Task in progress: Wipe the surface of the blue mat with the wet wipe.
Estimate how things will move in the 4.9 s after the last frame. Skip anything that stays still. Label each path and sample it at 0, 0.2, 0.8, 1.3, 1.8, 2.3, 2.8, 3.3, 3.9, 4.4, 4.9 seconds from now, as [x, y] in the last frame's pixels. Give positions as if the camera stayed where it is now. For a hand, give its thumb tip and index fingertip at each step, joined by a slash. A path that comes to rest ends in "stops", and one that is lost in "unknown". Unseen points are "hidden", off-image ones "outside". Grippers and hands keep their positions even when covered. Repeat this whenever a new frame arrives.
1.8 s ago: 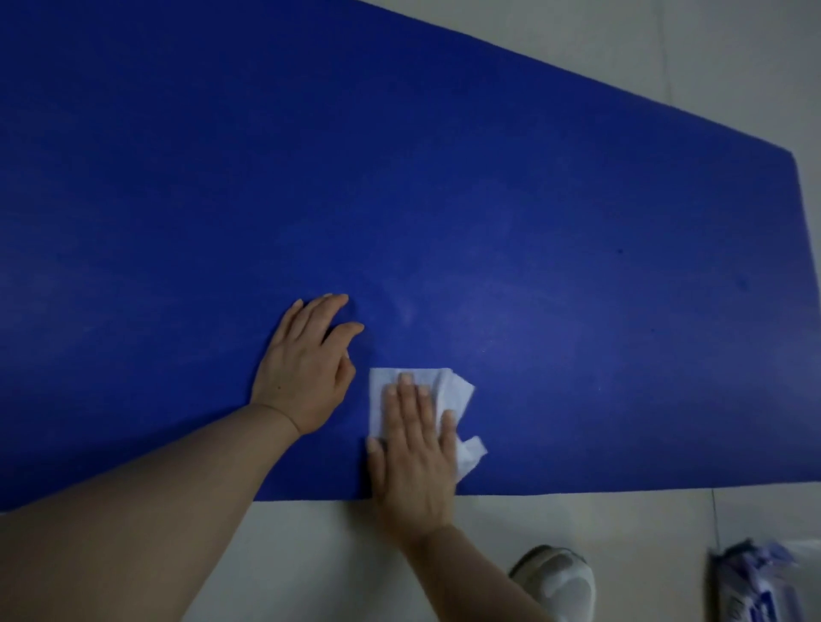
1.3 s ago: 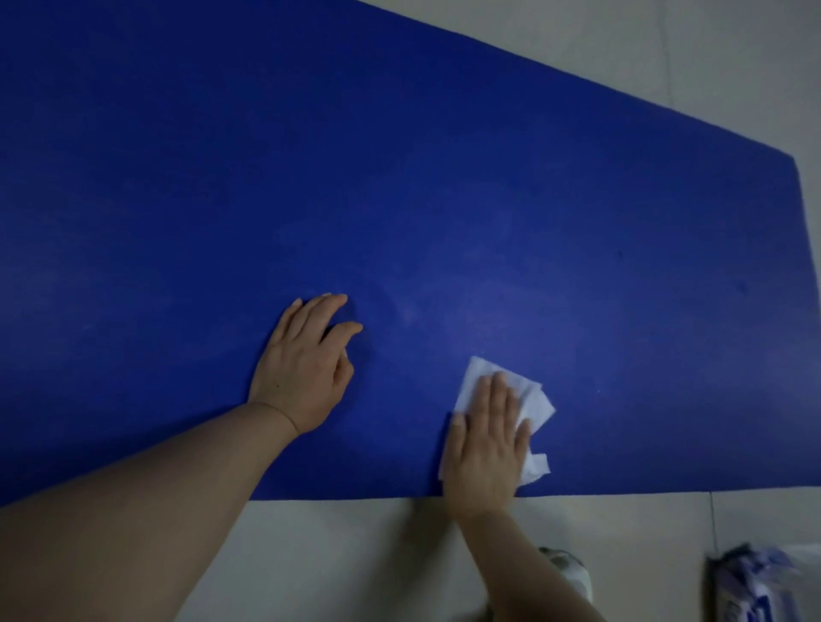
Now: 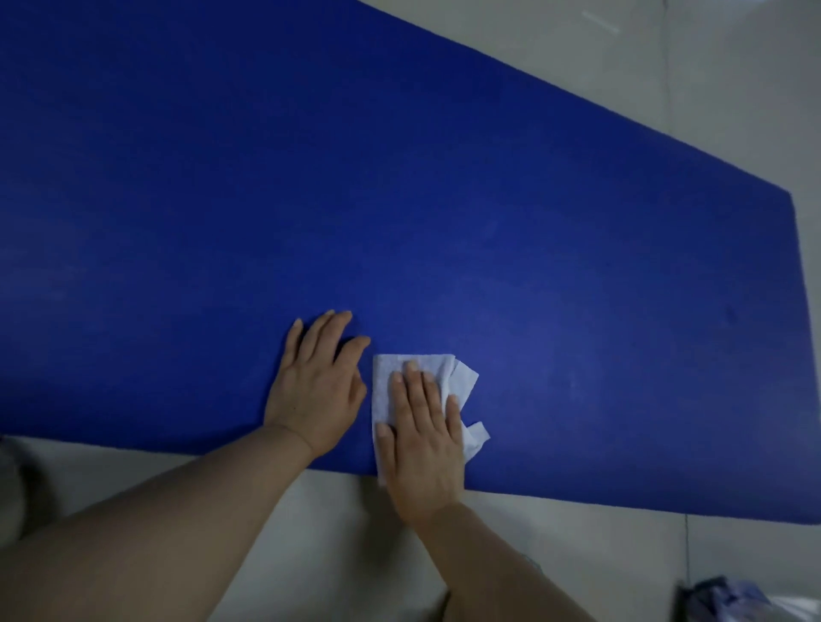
white wet wipe: [425, 410] [509, 406] [446, 410] [456, 404] [495, 359] [534, 333] [484, 305] [478, 270] [551, 245] [498, 224] [559, 198]
left hand: [352, 370]/[355, 345] [349, 368]/[354, 345] [351, 367]/[353, 343] [351, 368]/[354, 345] [352, 366]/[354, 345] [351, 366]/[357, 343] [349, 369]/[358, 346] [391, 274]/[402, 246] [391, 280]/[404, 248] [422, 221]/[429, 194] [424, 222]/[432, 199]
right hand: [390, 410]/[401, 373] [475, 402]/[499, 368] [408, 409]/[426, 379] [419, 402]/[432, 370] [460, 352]/[482, 322] [509, 314]/[541, 298] [453, 295]/[477, 267] [448, 269]/[460, 237] [516, 226]/[545, 211] [466, 221]/[479, 191] [533, 180]/[560, 168]

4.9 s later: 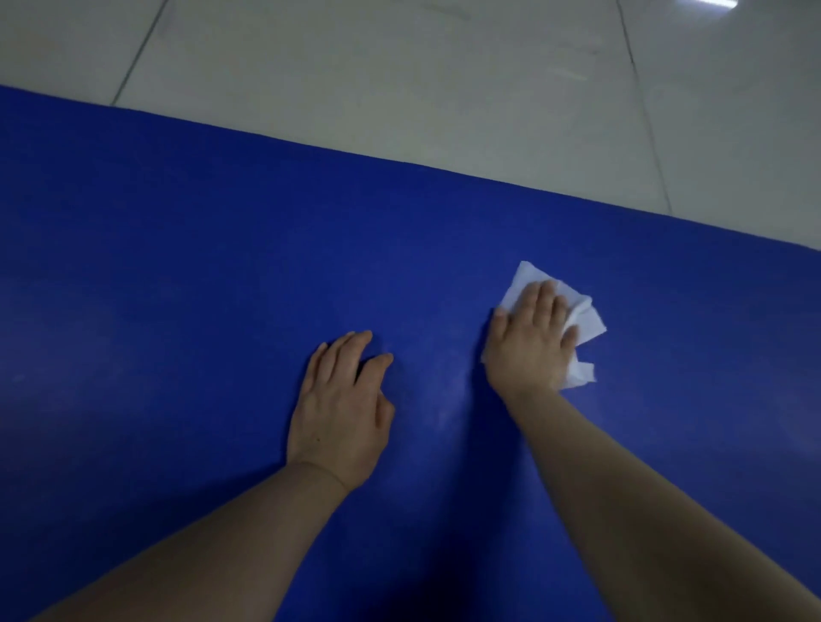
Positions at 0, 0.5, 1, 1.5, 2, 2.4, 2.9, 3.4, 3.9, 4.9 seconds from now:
white wet wipe: [545, 326] [476, 326] [468, 331] [540, 318] [556, 276] [530, 238] [498, 228] [534, 216] [589, 231] [520, 250]
left hand: [372, 395]/[381, 360] [370, 397]/[380, 360] [371, 397]/[382, 361] [408, 312]/[420, 281] [406, 310]/[418, 280] [412, 293]/[414, 263] [407, 265]/[411, 237] [422, 234]/[413, 215] stops
right hand: [508, 309]/[541, 286] [432, 322]/[453, 280] [424, 335]/[440, 289] [496, 311]/[517, 273] [524, 265]/[538, 237] [494, 226]/[507, 198] [466, 222]/[478, 189] [509, 199]/[516, 175] [565, 211]/[582, 193] [485, 245]/[486, 224]

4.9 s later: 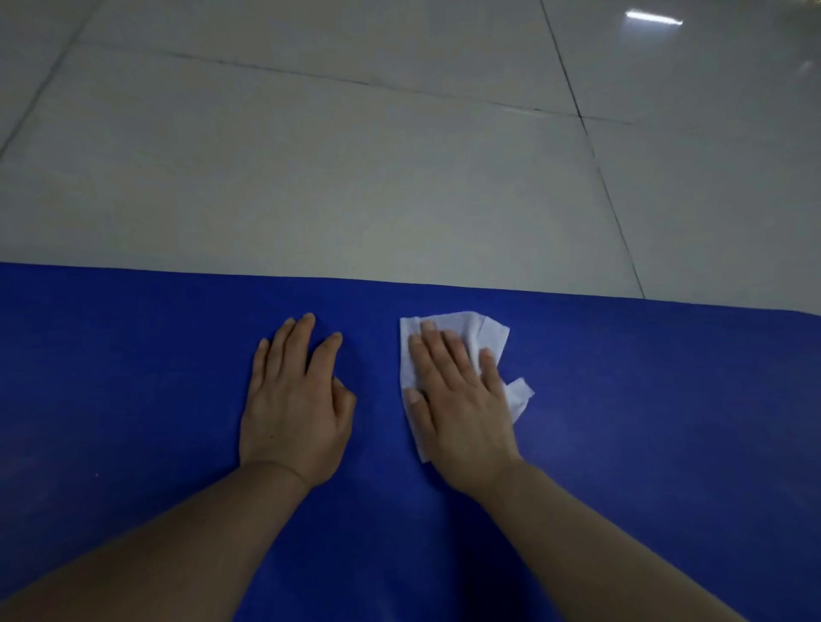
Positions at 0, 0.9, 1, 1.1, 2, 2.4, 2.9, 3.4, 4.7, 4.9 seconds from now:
white wet wipe: [459, 377] [465, 411] [465, 411] [465, 412] [466, 411] [465, 413] [465, 414] [509, 412] [527, 505] [431, 547]
left hand: [329, 378]/[326, 339] [330, 374]/[327, 336] [331, 374]/[326, 337] [333, 374]/[328, 339] [354, 531]/[352, 471] [350, 531]/[346, 469] [354, 533]/[349, 458] [354, 532]/[352, 458] [347, 527]/[351, 454] [346, 539]/[351, 458]
right hand: [413, 380]/[418, 341] [418, 420]/[425, 371] [419, 418]/[426, 369] [418, 419]/[426, 370] [420, 424]/[427, 363] [418, 424]/[426, 362] [403, 422]/[431, 361] [456, 409]/[477, 361] [475, 505]/[487, 435] [376, 580]/[388, 502]

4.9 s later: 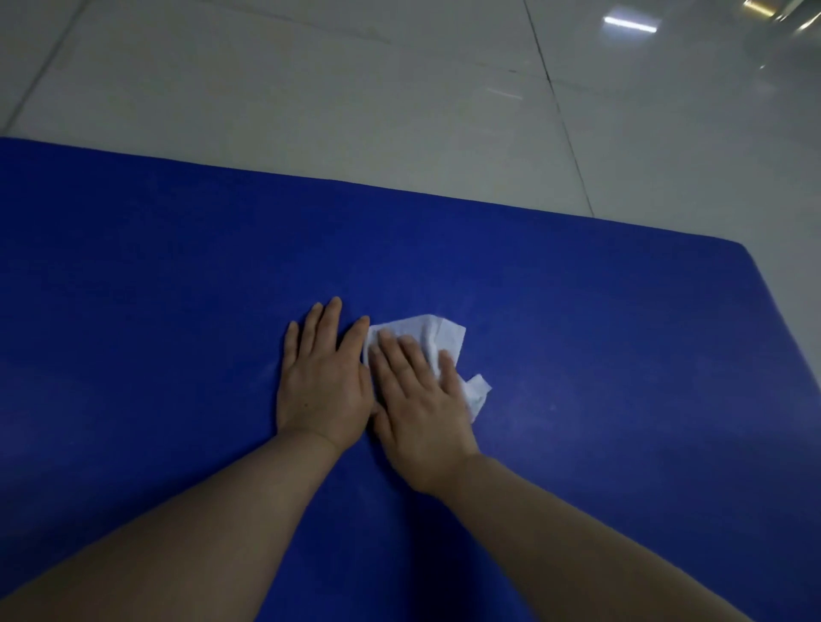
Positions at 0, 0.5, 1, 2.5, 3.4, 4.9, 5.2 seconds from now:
white wet wipe: [421, 372] [427, 375] [525, 399] [484, 496] [538, 539] [560, 616] outside
left hand: [357, 351]/[359, 304] [335, 420]/[330, 380] [336, 420]/[331, 379] [332, 571]/[336, 508] [335, 569]/[335, 507] [326, 569]/[335, 511] outside
right hand: [379, 386]/[386, 348] [389, 397]/[389, 340] [481, 395]/[499, 359] [428, 502]/[457, 435] [485, 537]/[510, 483] outside/[538, 531] [488, 613]/[538, 554]

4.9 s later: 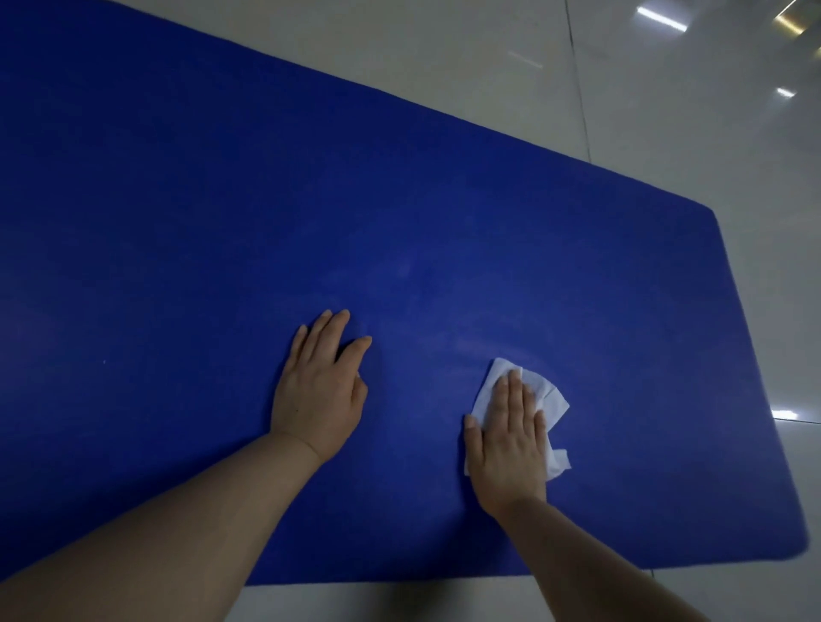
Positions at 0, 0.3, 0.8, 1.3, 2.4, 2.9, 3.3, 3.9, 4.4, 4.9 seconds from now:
white wet wipe: [517, 419] [507, 439] [506, 431] [471, 473] [484, 497] [514, 496] [565, 499] [567, 496] [571, 489] [573, 493]
left hand: [346, 376]/[357, 337] [312, 473]/[310, 422] [313, 459]/[311, 418] [315, 460]/[309, 417] [315, 460]/[307, 417] [316, 459]/[308, 416] [314, 460]/[304, 417] [320, 456]/[317, 403] [308, 526]/[311, 462] [399, 454]/[377, 407]
right hand: [474, 415]/[509, 374] [464, 419]/[507, 391] [459, 413]/[501, 381] [415, 473]/[452, 429] [446, 501]/[458, 458] [481, 487]/[492, 451] [529, 478]/[564, 447] [525, 473]/[559, 443] [523, 478]/[557, 445] [516, 472]/[557, 438]

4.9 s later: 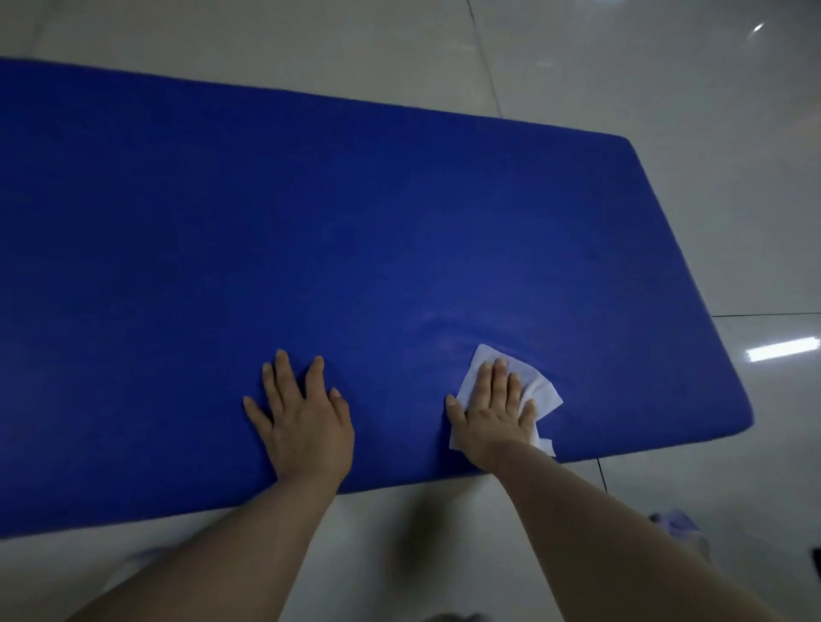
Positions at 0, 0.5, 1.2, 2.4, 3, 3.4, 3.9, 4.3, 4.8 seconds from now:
white wet wipe: [505, 401] [503, 403] [481, 384] [590, 371] [493, 358] [508, 346] [466, 329] [553, 310] [554, 309]
left hand: [335, 387]/[313, 353] [371, 346]/[346, 310] [368, 350]/[346, 318] [368, 349]/[346, 316] [366, 350]/[347, 318] [367, 349]/[346, 318] [363, 353]/[350, 320] [372, 351]/[350, 322] [373, 350]/[351, 324]
right hand: [451, 392]/[488, 358] [456, 394]/[490, 362] [454, 403]/[447, 368] [558, 357]/[578, 336] [460, 371]/[458, 338] [472, 349]/[478, 317] [440, 348]/[434, 313] [519, 303]/[534, 278] [521, 306]/[530, 284]

